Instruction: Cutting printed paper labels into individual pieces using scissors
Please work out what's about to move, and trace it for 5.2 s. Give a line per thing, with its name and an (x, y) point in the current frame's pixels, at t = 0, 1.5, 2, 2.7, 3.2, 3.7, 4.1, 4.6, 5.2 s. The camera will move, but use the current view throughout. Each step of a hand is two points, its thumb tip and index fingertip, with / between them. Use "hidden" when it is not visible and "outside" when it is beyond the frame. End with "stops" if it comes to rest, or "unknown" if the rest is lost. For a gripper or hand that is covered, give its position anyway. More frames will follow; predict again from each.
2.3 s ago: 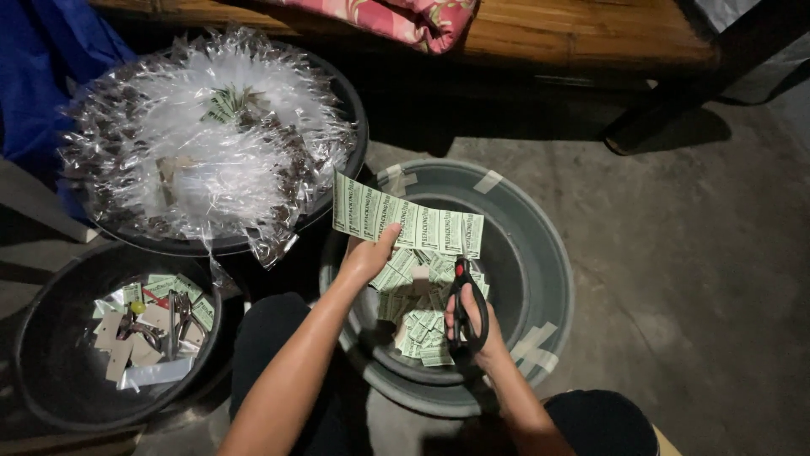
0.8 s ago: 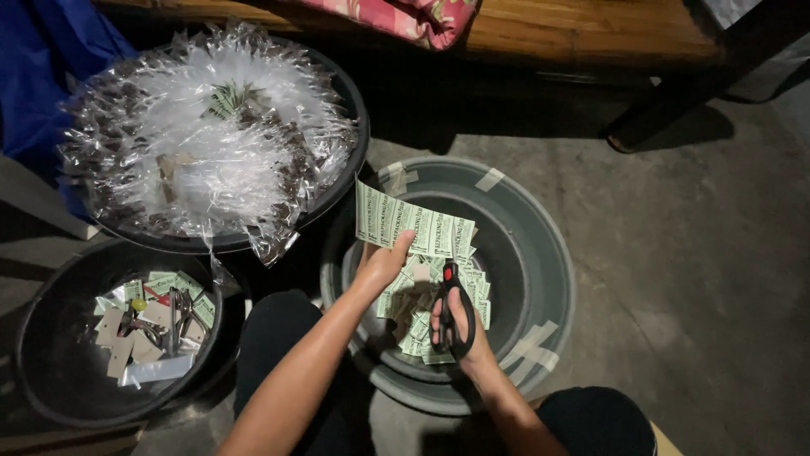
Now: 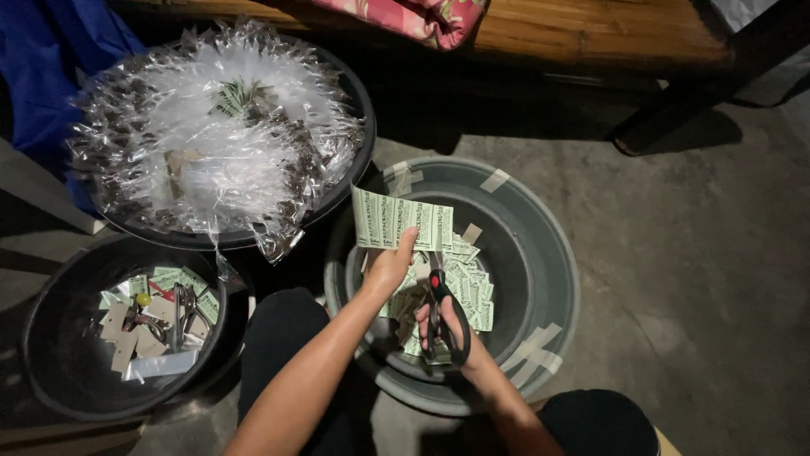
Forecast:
black scissors with red pivot: (440, 301) (461, 296) (445, 306) (441, 305) (439, 306) (440, 305) (450, 299) (448, 305) (438, 309)
green printed label strip: (402, 223) (411, 230) (393, 213) (412, 223) (411, 224) (415, 227) (422, 237) (397, 215) (420, 229)
left hand: (412, 227)/(417, 270) (415, 228)/(409, 247) (389, 210)/(403, 252) (406, 218)/(390, 215) (407, 221)/(393, 215) (407, 225)/(388, 222) (423, 238)/(401, 240) (400, 220)/(392, 214) (418, 234)/(419, 238)
right hand: (447, 298)/(418, 319) (461, 286)/(444, 311) (456, 302)/(421, 316) (449, 300)/(418, 318) (447, 300)/(417, 320) (443, 299)/(422, 321) (456, 290)/(429, 311) (455, 300)/(427, 316) (439, 302)/(421, 327)

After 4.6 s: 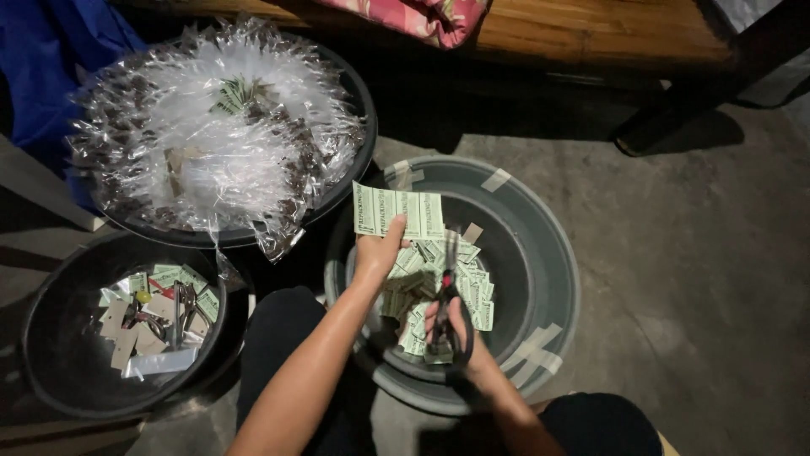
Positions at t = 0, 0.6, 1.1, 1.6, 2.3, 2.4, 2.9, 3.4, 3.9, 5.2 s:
black scissors with red pivot: (448, 304) (438, 308) (450, 298) (461, 297) (442, 303) (442, 304) (443, 304) (456, 297) (430, 313) (484, 298)
green printed label strip: (397, 213) (421, 227) (427, 235) (433, 238) (431, 224) (431, 226) (434, 232) (438, 243) (423, 227) (428, 285)
left hand: (401, 219)/(393, 212) (419, 233)/(420, 237) (434, 246)/(422, 247) (416, 231)/(413, 238) (413, 222)/(418, 221) (413, 223)/(419, 230) (417, 228)/(420, 237) (422, 239)/(421, 241) (409, 226)/(406, 248) (436, 291)/(433, 309)
right hand: (456, 299)/(427, 314) (439, 300)/(421, 325) (457, 287)/(430, 309) (460, 286)/(442, 310) (452, 297)/(419, 315) (452, 298)/(418, 316) (449, 295)/(424, 317) (455, 283)/(436, 309) (435, 310)/(410, 323) (488, 291)/(465, 315)

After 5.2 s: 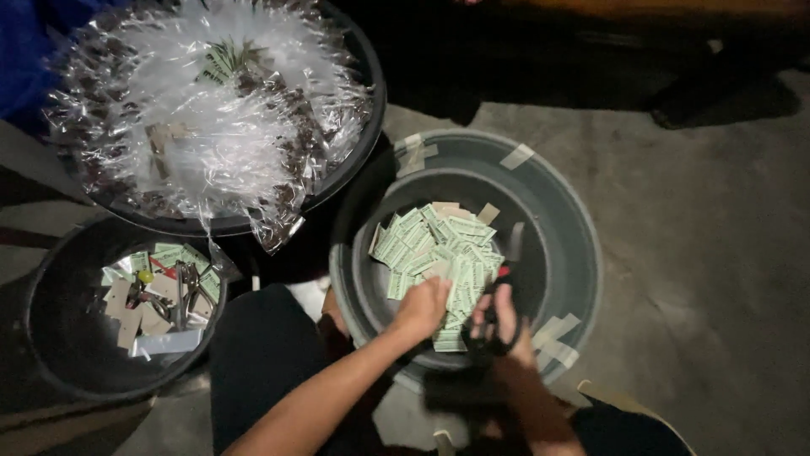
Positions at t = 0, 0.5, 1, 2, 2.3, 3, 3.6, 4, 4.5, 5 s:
black scissors with red pivot: (499, 294) (510, 367) (501, 350) (517, 287) (535, 282) (518, 285) (481, 301) (482, 300) (482, 295) (466, 303)
green printed label strip: hidden (383, 257) (408, 233) (406, 237) (437, 238) (409, 206) (417, 209) (422, 208) (432, 219) (406, 204)
green printed label strip: hidden hidden hidden (420, 269) (460, 278) (431, 267) stops
left hand: (446, 279)/(442, 297) (397, 272)/(386, 274) (407, 252)/(405, 257) (399, 223)/(388, 239) (402, 220)/(401, 238) (417, 218)/(413, 253) (418, 212)/(410, 256) (422, 214)/(415, 253) (428, 233)/(426, 263) (419, 215)/(423, 247)
right hand: (503, 287)/(477, 311) (515, 381)/(488, 393) (504, 365)/(478, 395) (494, 287)/(502, 302) (503, 286)/(519, 303) (507, 280)/(494, 291) (487, 297)/(459, 314) (482, 294)/(464, 318) (483, 285)/(462, 308) (473, 296)/(443, 310)

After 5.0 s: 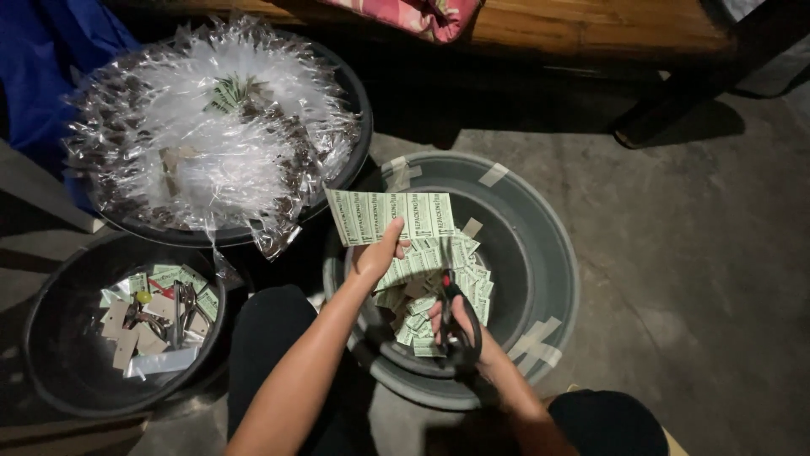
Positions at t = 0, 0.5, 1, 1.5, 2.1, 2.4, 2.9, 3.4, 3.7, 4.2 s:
black scissors with red pivot: (451, 303) (451, 299) (458, 295) (432, 313) (434, 307) (442, 302) (453, 293) (434, 305) (437, 303) (449, 296)
green printed label strip: (391, 215) (404, 224) (417, 237) (387, 218) (407, 227) (409, 237) (393, 212) (406, 222) (408, 224) (420, 237)
left hand: (403, 223)/(409, 254) (410, 233)/(414, 265) (429, 245)/(427, 270) (403, 221)/(400, 233) (423, 236)/(414, 231) (429, 244)/(413, 234) (398, 224)/(399, 239) (415, 229)/(398, 268) (416, 230)/(409, 273) (431, 256)/(423, 270)
right hand: (456, 295)/(429, 312) (450, 290)/(434, 319) (458, 282)/(438, 307) (438, 308)/(414, 326) (437, 299)/(422, 324) (441, 292)/(426, 320) (451, 284)/(435, 310) (443, 299)/(414, 320) (439, 298)/(422, 323) (451, 285)/(429, 310)

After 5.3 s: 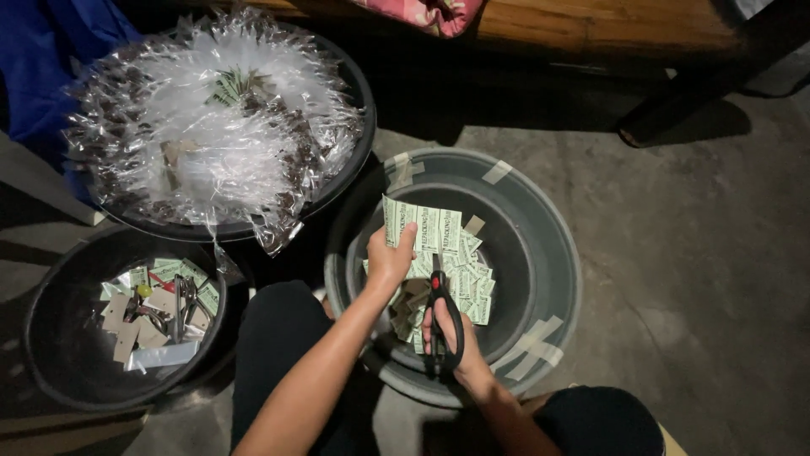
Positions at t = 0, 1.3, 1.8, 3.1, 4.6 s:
black scissors with red pivot: (439, 304) (438, 303) (438, 302) (456, 293) (445, 303)
green printed label strip: (421, 227) (424, 227) (425, 228) (428, 237) (434, 243)
left hand: (411, 225)/(412, 238) (413, 228)/(415, 231) (415, 228)/(415, 240) (414, 231)/(413, 231) (434, 250)/(419, 264)
right hand: (438, 300)/(423, 325) (443, 298)/(416, 317) (443, 296)/(416, 317) (451, 285)/(437, 310) (444, 295)/(427, 317)

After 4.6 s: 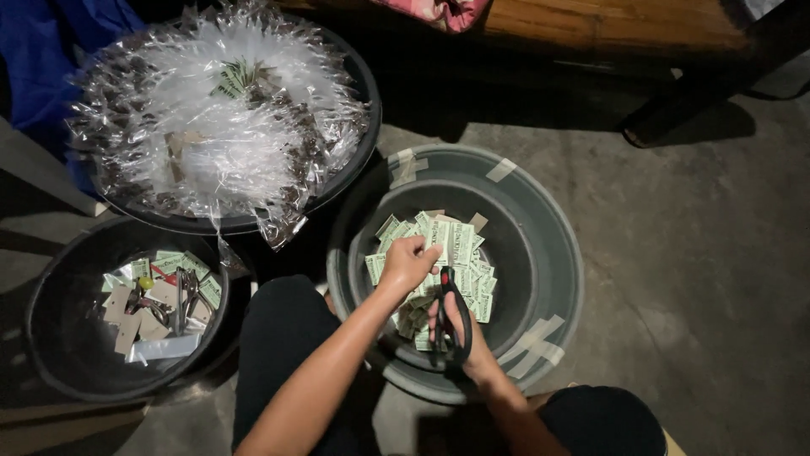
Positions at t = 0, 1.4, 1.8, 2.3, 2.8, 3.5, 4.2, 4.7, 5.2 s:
black scissors with red pivot: (448, 301) (464, 382) (491, 328) (482, 299) (462, 299) (467, 294) (474, 287) (457, 299) (449, 298)
green printed label strip: hidden (384, 280) (431, 270) (381, 181) (366, 200) (390, 204) (408, 216) (374, 207) (390, 212)
left hand: (438, 248)/(422, 262) (404, 276)/(401, 263) (412, 289)/(414, 282) (421, 192)/(426, 232) (399, 200)/(415, 242) (414, 211)/(420, 254) (430, 236)/(426, 270) (411, 210)/(421, 252) (423, 216)/(430, 257)
right hand: (448, 293)/(429, 315) (452, 393)/(438, 392) (471, 340)/(467, 331) (489, 305)/(460, 304) (469, 300)/(444, 313) (466, 292)/(449, 312) (475, 276)/(457, 299) (463, 294)/(435, 314) (455, 295)/(433, 315)

